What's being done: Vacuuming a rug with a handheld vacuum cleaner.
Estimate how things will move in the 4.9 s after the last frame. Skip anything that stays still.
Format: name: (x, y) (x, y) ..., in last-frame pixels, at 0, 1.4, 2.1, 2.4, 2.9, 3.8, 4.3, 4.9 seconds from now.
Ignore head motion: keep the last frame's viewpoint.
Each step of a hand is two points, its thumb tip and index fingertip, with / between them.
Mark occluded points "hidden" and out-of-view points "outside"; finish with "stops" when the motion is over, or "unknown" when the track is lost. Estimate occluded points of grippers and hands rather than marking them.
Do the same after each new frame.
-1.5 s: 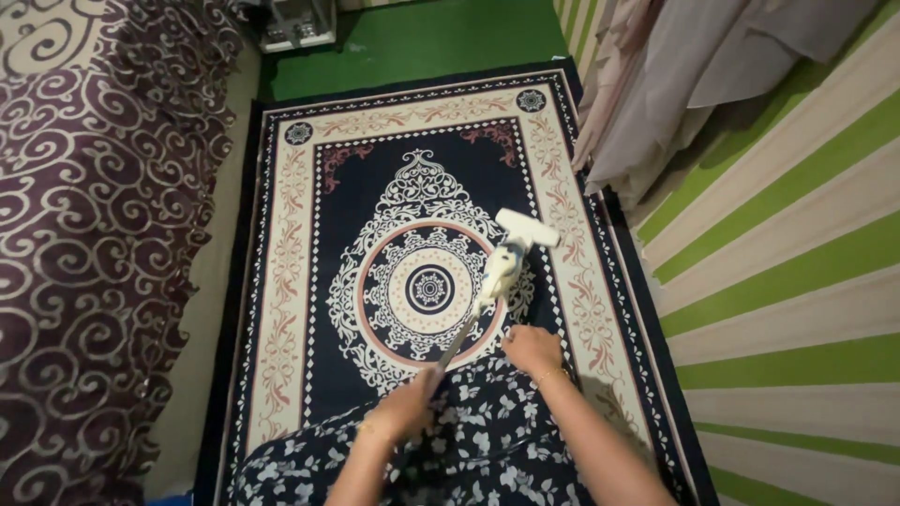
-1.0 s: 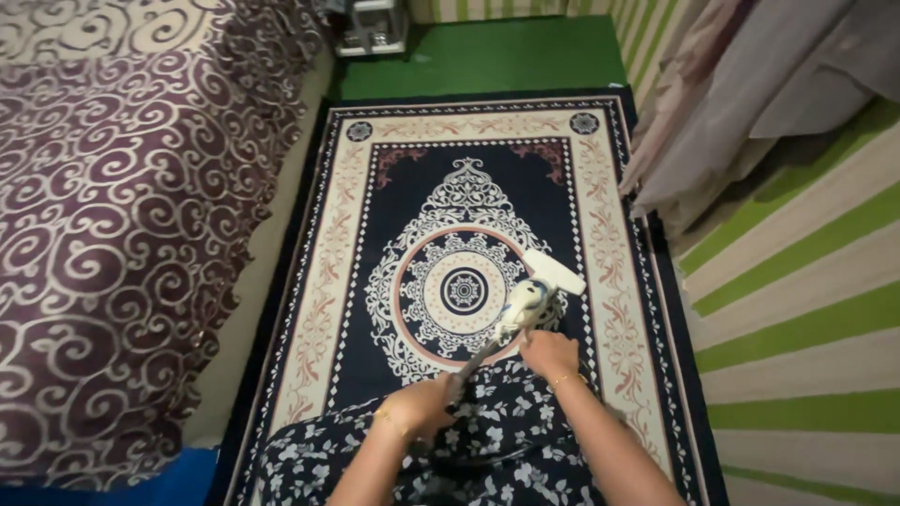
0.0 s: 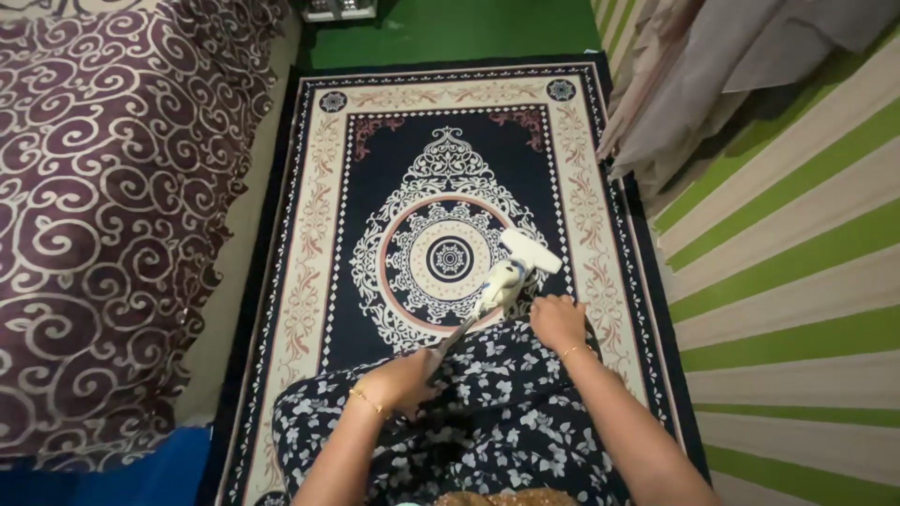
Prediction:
white stick vacuum cleaner: (502, 284) (497, 292) (542, 251) (530, 254) (500, 290) (538, 247) (466, 303) (485, 276)
left hand: (433, 400)/(433, 356) (410, 386)/(407, 364) (488, 345)/(483, 328) (471, 352)/(464, 328) (415, 352)/(404, 346) (473, 330)/(465, 313) (370, 401)/(362, 387) (436, 369)/(424, 366)

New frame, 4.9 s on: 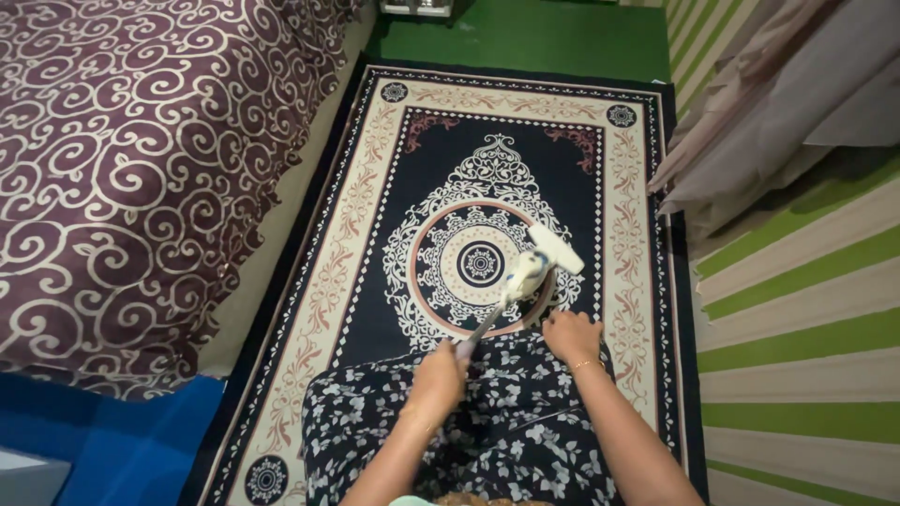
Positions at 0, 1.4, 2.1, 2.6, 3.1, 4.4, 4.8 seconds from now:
white stick vacuum cleaner: (526, 275) (526, 246) (529, 266) (528, 237) (530, 221) (514, 213) (525, 263)
left hand: (464, 357)/(452, 353) (530, 351)/(502, 313) (461, 342)/(438, 325) (462, 349)/(446, 345) stops
right hand: (547, 322)/(553, 322) (514, 311)/(510, 315) (576, 351)/(566, 326) (555, 308)/(545, 293) (553, 295)/(548, 287) (552, 269)/(554, 265) (621, 314)/(614, 319)

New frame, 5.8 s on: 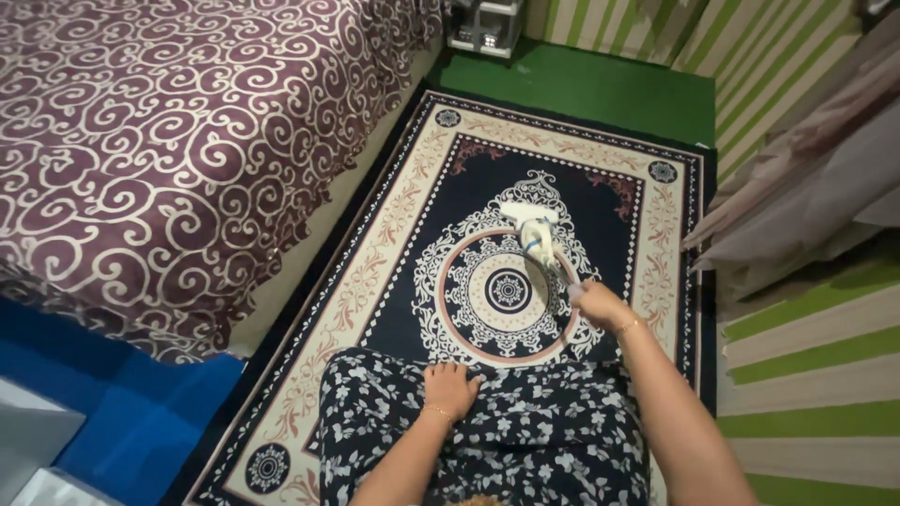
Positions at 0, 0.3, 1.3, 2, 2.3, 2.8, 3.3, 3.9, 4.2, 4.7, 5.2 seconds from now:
white stick vacuum cleaner: (537, 242) (539, 271) (524, 227) (527, 269) (517, 248) (511, 216) (504, 275) (495, 266) (491, 259) (487, 297) (481, 285)
left hand: (480, 377)/(463, 371) (477, 378)/(463, 371) (476, 375)/(462, 369) (476, 373)/(461, 367) (478, 369)/(464, 364) (485, 354)/(475, 343) (549, 336)/(544, 293) (556, 319)/(554, 306) (544, 328)/(542, 323) (561, 341)/(553, 335) (549, 318)/(547, 314)
right hand: (570, 297)/(572, 300) (592, 323)/(596, 333) (555, 278)/(557, 286) (574, 297)/(570, 299) (549, 271)/(547, 275) (544, 255)/(549, 264) (546, 317)/(547, 317) (538, 315)/(536, 314) (526, 326)/(526, 317) (542, 336)/(547, 330) (535, 307)/(539, 303)

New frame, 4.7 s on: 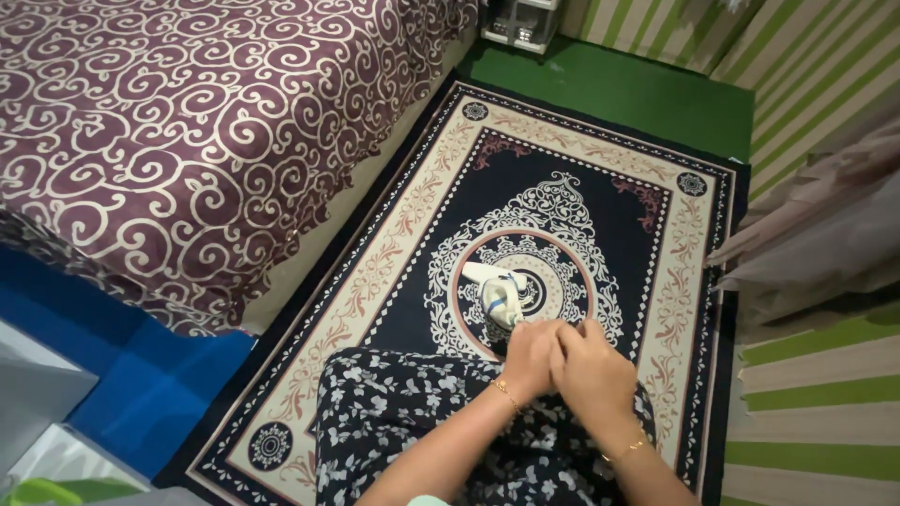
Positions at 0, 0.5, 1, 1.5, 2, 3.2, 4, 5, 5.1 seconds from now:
white stick vacuum cleaner: (501, 299) (495, 287) (485, 245) (493, 251) (484, 256) (454, 217) (446, 209) (443, 261) (442, 256)
left hand: (573, 350)/(565, 343) (562, 325)/(560, 321) (517, 332)/(514, 306) (457, 354)/(442, 338) (455, 361)/(444, 358) (462, 356)/(451, 353) stops
right hand: (555, 344)/(561, 338) (550, 314)/(555, 310) (527, 314)/(533, 312) (543, 326)/(540, 318) (520, 326)/(527, 321) (480, 288)/(486, 283) (469, 277)/(476, 272) (485, 348)/(490, 338) (487, 341)/(490, 333)

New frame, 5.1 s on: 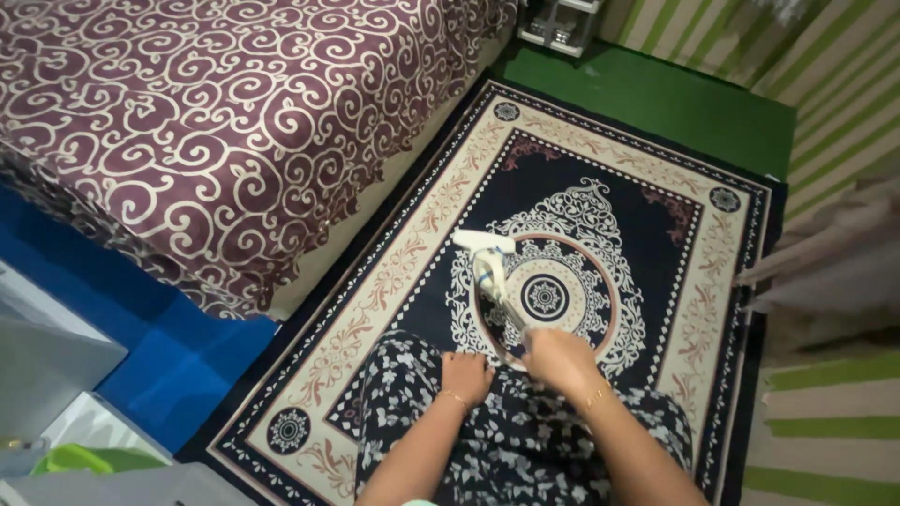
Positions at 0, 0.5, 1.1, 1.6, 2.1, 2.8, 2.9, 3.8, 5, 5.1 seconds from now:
white stick vacuum cleaner: (489, 273) (493, 258) (496, 268) (490, 251) (486, 267) (478, 228) (480, 232) (475, 262) (473, 265) (471, 254)
left hand: (493, 369)/(484, 366) (487, 369)/(478, 368) (483, 324)/(486, 318) (509, 342)/(509, 331) (459, 312)/(454, 303) (481, 361)/(474, 352) (480, 361)/(474, 353) (472, 359)/(466, 352) stops
right hand: (531, 363)/(534, 355) (540, 365)/(538, 340) (541, 377)/(541, 352) (531, 360)/(531, 342) (540, 361)/(538, 346) (520, 315)/(516, 301) (526, 322)/(519, 305) (537, 338)/(528, 322) (533, 355)/(528, 343) (527, 343)/(524, 330)

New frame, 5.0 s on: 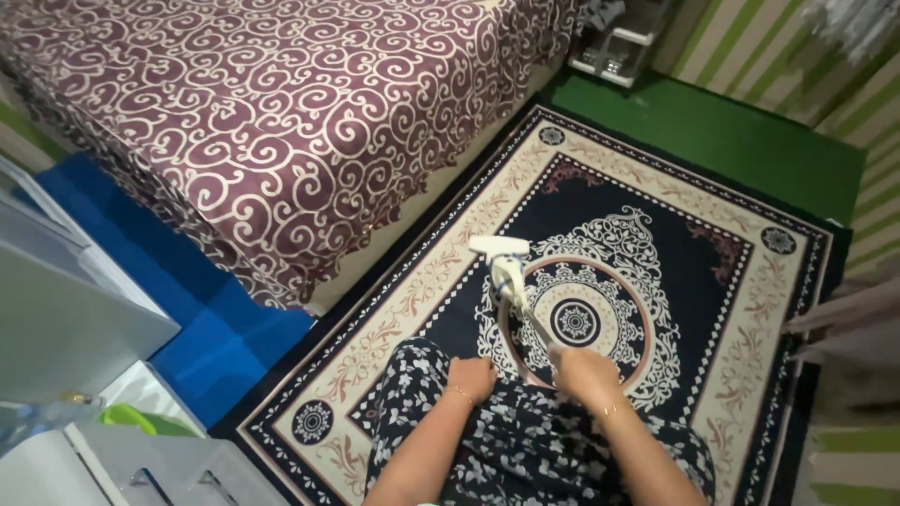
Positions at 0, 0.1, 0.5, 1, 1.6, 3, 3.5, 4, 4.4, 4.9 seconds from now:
white stick vacuum cleaner: (508, 278) (507, 268) (506, 269) (515, 317) (482, 262) (458, 269) (502, 324) (458, 296) (448, 279) (504, 327)
right hand: (560, 375)/(556, 362) (554, 362)/(552, 349) (561, 362)/(557, 347) (613, 408)/(605, 387) (546, 340)/(544, 333) (555, 337)/(536, 329) (626, 372)/(626, 365) (562, 354)/(549, 350) (537, 341)/(526, 338) (646, 387)/(634, 372)

